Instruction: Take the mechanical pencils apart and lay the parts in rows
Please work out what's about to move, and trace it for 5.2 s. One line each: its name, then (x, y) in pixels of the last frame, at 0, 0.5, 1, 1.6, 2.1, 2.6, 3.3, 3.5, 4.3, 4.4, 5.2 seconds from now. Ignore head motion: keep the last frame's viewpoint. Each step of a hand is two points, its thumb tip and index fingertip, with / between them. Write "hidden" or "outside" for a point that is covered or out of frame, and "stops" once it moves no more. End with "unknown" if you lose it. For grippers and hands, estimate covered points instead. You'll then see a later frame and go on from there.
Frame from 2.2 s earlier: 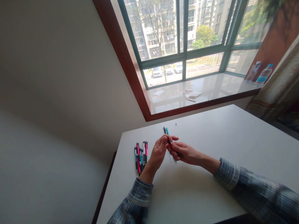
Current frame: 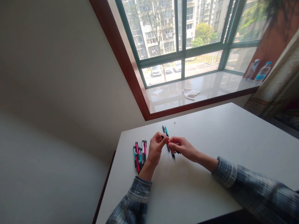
pink mechanical pencil barrel: (172, 144) (174, 144) (172, 142) (173, 141) (181, 140) (182, 138) (184, 129) stops
black pencil grip: (164, 136) (168, 136) (163, 135) (158, 132) (166, 134) (171, 133) (179, 128) stops
thin inner lead tube: hidden hidden hidden (166, 137) (176, 133) (176, 132) (177, 126) stops
left hand: (169, 138)/(165, 141) (168, 136)/(171, 131) (167, 135)/(163, 139) (155, 131)/(156, 130) (168, 135)/(165, 132) (168, 135)/(166, 132) (170, 142)/(171, 138) stops
right hand: (169, 144)/(169, 147) (170, 142)/(169, 144) (167, 144)/(167, 144) (168, 144)/(167, 143) (169, 141)/(170, 140) (172, 137)/(174, 137) (181, 130)/(181, 129) stops

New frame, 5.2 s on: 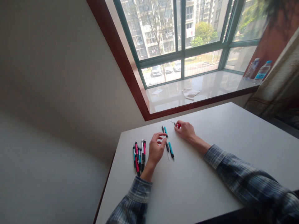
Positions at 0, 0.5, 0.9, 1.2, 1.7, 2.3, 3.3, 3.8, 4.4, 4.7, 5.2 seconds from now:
pink mechanical pencil barrel: (179, 126) (170, 135) (169, 136) (170, 136) (172, 138) (173, 139) (177, 130) stops
thin inner lead tube: (173, 123) (162, 131) (162, 132) (159, 132) (160, 134) (161, 133) hidden hidden hidden hidden hidden
left hand: (166, 138)/(168, 135) (161, 131)/(160, 128) (162, 132)/(162, 131) (150, 129)/(150, 129) (152, 129)/(152, 130) (149, 128)/(149, 130) (152, 129)/(152, 131) (153, 130)/(153, 131) (153, 130)/(153, 131) (154, 130)/(154, 131) (161, 132)/(161, 132)
right hand: (176, 127)/(177, 127) (164, 134)/(165, 137) (164, 135)/(165, 139) (165, 136)/(165, 138) (166, 136)/(167, 137) (170, 139)/(171, 140) (176, 132)/(178, 134) (177, 131)/(178, 133) (178, 132)/(178, 133) (178, 132)/(179, 133) (170, 132)/(172, 133)

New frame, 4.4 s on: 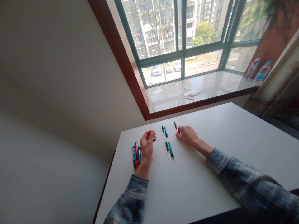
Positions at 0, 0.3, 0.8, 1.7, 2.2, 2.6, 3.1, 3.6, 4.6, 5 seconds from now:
pink mechanical pencil barrel: (179, 131) (179, 131) (179, 132) (187, 131) (185, 132) (185, 131) (184, 131) (183, 131) (183, 130) (179, 126)
left hand: (154, 131)/(154, 132) (155, 131)/(155, 132) (162, 133)/(162, 133) (162, 137)/(164, 136) (164, 137)/(165, 137) stops
right hand: (179, 132)/(179, 134) (179, 133)/(180, 134) (171, 133)/(173, 134) (184, 131)/(185, 132) (182, 133)/(182, 133) (181, 133)/(180, 133) (180, 133)/(179, 132) (180, 133)/(179, 133) (179, 132)/(178, 132) (180, 128)/(174, 128)

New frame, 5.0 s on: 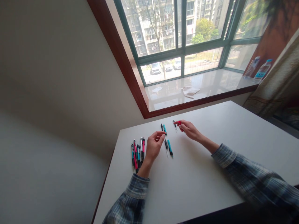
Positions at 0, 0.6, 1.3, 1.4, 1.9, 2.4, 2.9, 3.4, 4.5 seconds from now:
pink mechanical pencil barrel: (179, 123) (170, 136) (172, 131) (171, 131) (181, 118) (183, 120) (185, 122) (188, 119) (180, 124)
left hand: (165, 135)/(166, 134) (168, 135)/(169, 133) (171, 136)/(170, 135) (171, 136)/(170, 134) (162, 132)/(164, 133) (206, 185)/(199, 161) (221, 181)/(220, 174) (227, 181)/(225, 180) (168, 140)/(167, 141)
right hand: (180, 125)/(174, 125) (171, 137)/(170, 135) (175, 127)/(173, 126) (175, 127)/(173, 126) (183, 119)/(184, 121) (184, 120)/(186, 122) (183, 122)/(186, 123) (187, 120)/(185, 119) (180, 127)/(180, 127)

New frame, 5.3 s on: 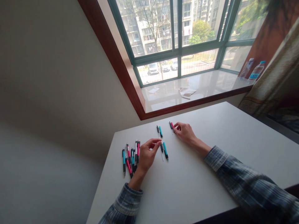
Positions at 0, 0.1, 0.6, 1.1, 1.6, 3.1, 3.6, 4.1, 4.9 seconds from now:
left hand: (162, 142)/(162, 141) (160, 141)/(161, 138) (162, 141)/(160, 135) (162, 142)/(159, 132) (165, 147)/(165, 139) (164, 147)/(165, 140) (164, 147)/(165, 140) (164, 147)/(166, 141) (127, 147)/(126, 145)
right hand: (175, 128)/(174, 128) (174, 127)/(174, 128) (162, 141)/(161, 140) (168, 132)/(167, 132) (174, 125)/(173, 125) stops

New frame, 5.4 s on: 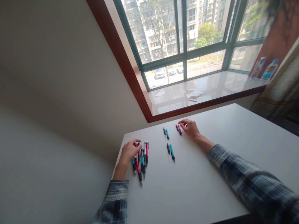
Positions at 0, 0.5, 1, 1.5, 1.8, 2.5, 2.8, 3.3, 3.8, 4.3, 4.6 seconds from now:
pink mechanical pencil with black grip: (139, 154) (162, 122) (171, 135) (167, 144) (167, 141) (170, 136) (171, 138) (179, 133) (179, 133) (181, 136) (182, 135)
left hand: (139, 146)/(141, 143) (158, 125)/(156, 129) (165, 131)/(169, 128) (161, 132)/(168, 136) (162, 131)/(166, 132) (165, 133)/(165, 132) (165, 133)/(165, 132) (169, 134)/(169, 132) (172, 139)/(171, 134) (166, 137)/(168, 134) (167, 138)/(171, 135)
right hand: (180, 123)/(178, 125) (171, 132)/(170, 122) (174, 135)/(171, 138) (171, 145)/(167, 148) (168, 144)/(168, 145) (169, 141)/(172, 140) (170, 137)/(169, 142) (171, 135)/(172, 136) (172, 134)/(172, 135) (181, 140)/(180, 140) (181, 140)/(181, 139)

